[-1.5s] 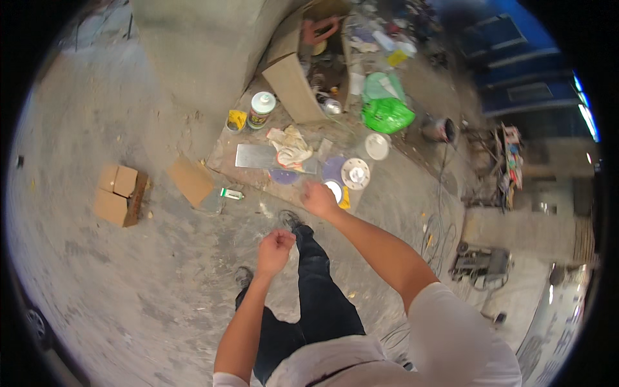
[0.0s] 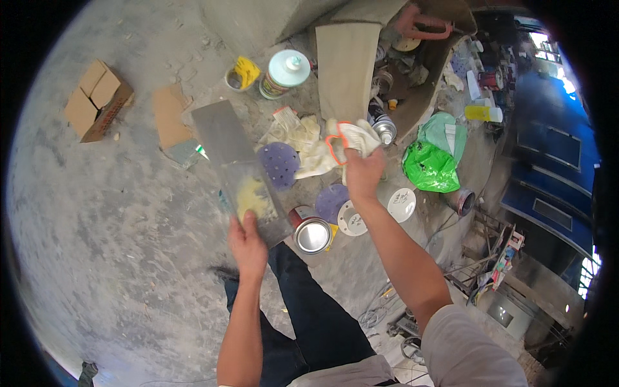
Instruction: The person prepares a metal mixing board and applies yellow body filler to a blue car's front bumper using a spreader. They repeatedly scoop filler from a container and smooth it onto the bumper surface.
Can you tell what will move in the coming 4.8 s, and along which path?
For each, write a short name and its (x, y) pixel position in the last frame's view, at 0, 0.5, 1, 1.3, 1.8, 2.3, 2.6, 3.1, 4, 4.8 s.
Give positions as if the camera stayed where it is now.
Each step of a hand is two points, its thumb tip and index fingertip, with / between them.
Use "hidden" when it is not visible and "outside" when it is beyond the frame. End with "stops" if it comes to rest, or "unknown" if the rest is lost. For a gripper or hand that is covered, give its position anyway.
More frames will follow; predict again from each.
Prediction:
long metal mixing board: (240, 172) (126, 329) hidden hidden hidden hidden hidden outside hidden hidden
small yellow-stained metal spreader: (250, 193) (167, 340) outside outside outside outside hidden outside hidden hidden
left hand: (250, 213)/(252, 210) (185, 370)/(184, 328) outside outside outside outside unknown
right hand: (347, 146)/(356, 127) (247, 299)/(230, 251) unknown

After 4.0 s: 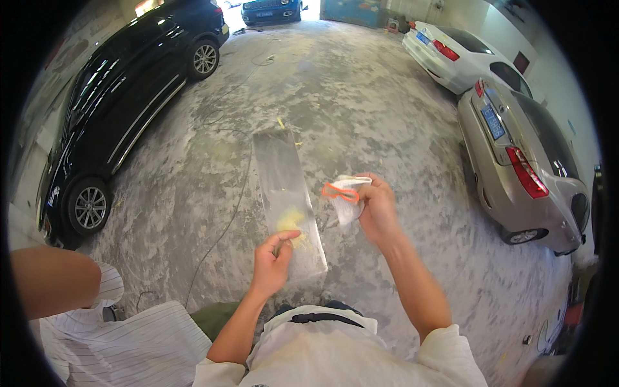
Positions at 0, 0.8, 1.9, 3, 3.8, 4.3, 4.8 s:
long metal mixing board: (287, 201) (289, 179) (281, 192) (291, 200) (301, 193) (316, 192) (309, 180)
small yellow-stained metal spreader: (291, 221) (293, 189) (285, 205) (296, 222) (307, 219) (316, 220) (316, 208)
left hand: (289, 242)/(297, 236) (306, 215)/(302, 216) (298, 229)/(296, 223) (308, 241)/(303, 236) (314, 242)/(312, 239) (321, 243)/(320, 242) (324, 234)/(321, 233)
right hand: (356, 192)/(347, 174) (322, 207)/(335, 188) (374, 182)/(364, 171) (331, 235)/(336, 244) (330, 210)/(320, 209) (349, 201)/(334, 200) (331, 174)/(334, 168)

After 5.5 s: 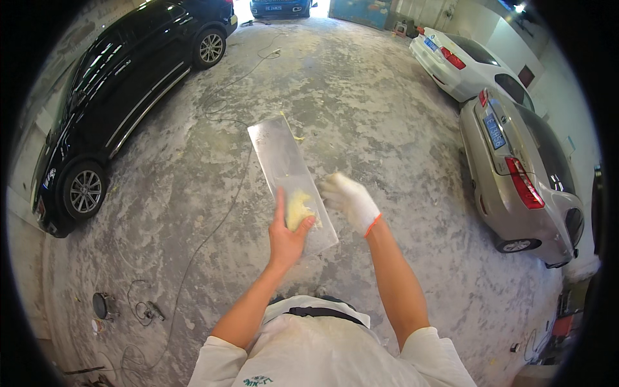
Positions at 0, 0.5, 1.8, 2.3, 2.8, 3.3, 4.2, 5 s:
long metal mixing board: (289, 182) (330, 174) (312, 213) (302, 204) (297, 207) (284, 205) (218, 228) (255, 178)
small yellow-stained metal spreader: (298, 203) (328, 191) (312, 236) (307, 235) (305, 238) (295, 246) (260, 264) (261, 197)
left hand: (314, 218)/(285, 194) (277, 210)/(282, 205) (289, 217)/(287, 215) (262, 211)/(266, 218) (273, 216)/(280, 200) (279, 207)/(291, 201) (238, 178)/(250, 176) (246, 190)/(258, 195)
right hand: (337, 172)/(324, 177) (332, 188)/(322, 187) (312, 232)/(306, 230) (307, 233)/(300, 226) (305, 238)/(295, 229) (295, 243)/(286, 234) (261, 264)/(255, 253) (299, 203)/(294, 195)

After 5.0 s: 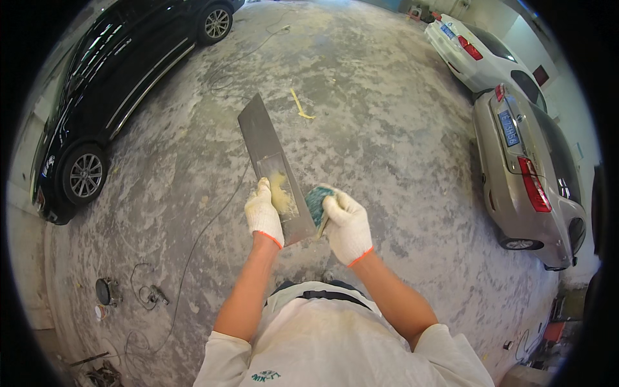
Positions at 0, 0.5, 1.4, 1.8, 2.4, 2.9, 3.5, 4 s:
long metal mixing board: (273, 166) (267, 159) (315, 160) (308, 172) (275, 158) (281, 165) (270, 174) (273, 163)
small yellow-stained metal spreader: (279, 188) (275, 186) (315, 199) (326, 205) (335, 201) (332, 187) (327, 209) (299, 210)
teal plastic spreader: (318, 205) (311, 241) hidden hidden hidden hidden hidden hidden
left hand: (262, 180)/(275, 184) (260, 173)/(271, 181) (298, 196)/(299, 209) (286, 199)/(288, 206) (268, 175)/(269, 189) (269, 173)/(272, 182) (259, 178)/(267, 190) (252, 186)/(249, 201)
right hand: (325, 198)/(317, 188) (313, 234)/(309, 223) (314, 202)/(328, 191) (338, 200)/(341, 194) (330, 212)/(326, 203) (339, 191)/(338, 200) (323, 195)/(330, 185) (303, 206)/(307, 205)

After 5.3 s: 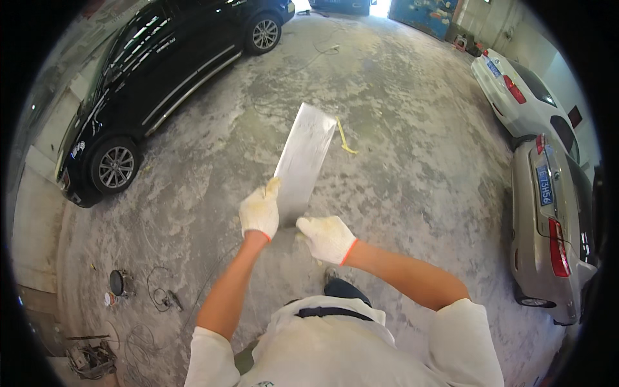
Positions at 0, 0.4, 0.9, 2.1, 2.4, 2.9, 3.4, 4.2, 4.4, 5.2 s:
long metal mixing board: (301, 166) (316, 144) (311, 131) (332, 120) (344, 102) (339, 103) (342, 112) (327, 100) (323, 98) (323, 77)
small yellow-stained metal spreader: hidden (341, 146) (325, 148) (377, 95) (366, 70) (337, 69) (349, 75) (348, 59) (333, 118) (336, 114)
teal plastic spreader: hidden hidden hidden hidden (347, 116) (353, 101) (347, 113) hidden hidden hidden
left hand: (277, 183)/(274, 200) (289, 152)/(285, 171) (290, 136)/(283, 152) (322, 122)/(325, 138) (339, 105)/(351, 110) (336, 93)/(359, 97) (328, 105)/(350, 115) (319, 107)/(315, 127) (312, 103)/(311, 123) (307, 80)/(304, 99)
right hand: (340, 147)/(344, 145) (321, 203)/(320, 195) (332, 143)/(335, 138) (379, 89)/(376, 94) (360, 72)/(361, 68) (331, 75)/(330, 75) (352, 79)/(349, 80) (349, 59)/(352, 59) (334, 93)/(334, 90) (338, 129)/(340, 123)

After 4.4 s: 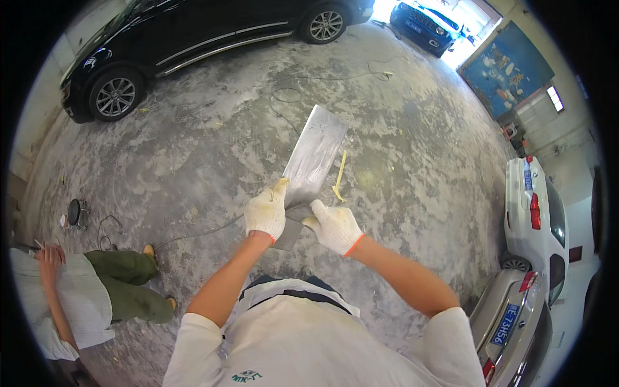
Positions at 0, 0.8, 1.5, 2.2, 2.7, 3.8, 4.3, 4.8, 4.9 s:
long metal mixing board: (308, 174) (324, 144) (348, 173) (358, 211) (322, 181) (342, 180) (343, 167) (354, 165) (355, 164)
small yellow-stained metal spreader: (302, 215) (314, 202) (382, 178) (378, 196) (373, 192) (388, 205) (368, 206) (361, 212) (377, 207)
teal plastic spreader: hidden hidden (309, 179) (318, 200) (325, 199) (340, 210) (339, 201) (339, 198) (348, 202)
left hand: (285, 182)/(279, 197) (296, 145)/(286, 162) (320, 182)/(297, 189) (318, 204)/(312, 191) (325, 205)/(322, 197) (334, 201)/(332, 201) (337, 197)/(332, 195) (347, 199)/(341, 197) (347, 200)/(342, 197)
right hand: (322, 180)/(327, 173) (305, 224)/(312, 217) (395, 169)/(377, 172) (397, 185)/(384, 195) (388, 181)/(375, 191) (396, 191)/(391, 201) (377, 198)/(373, 202) stops

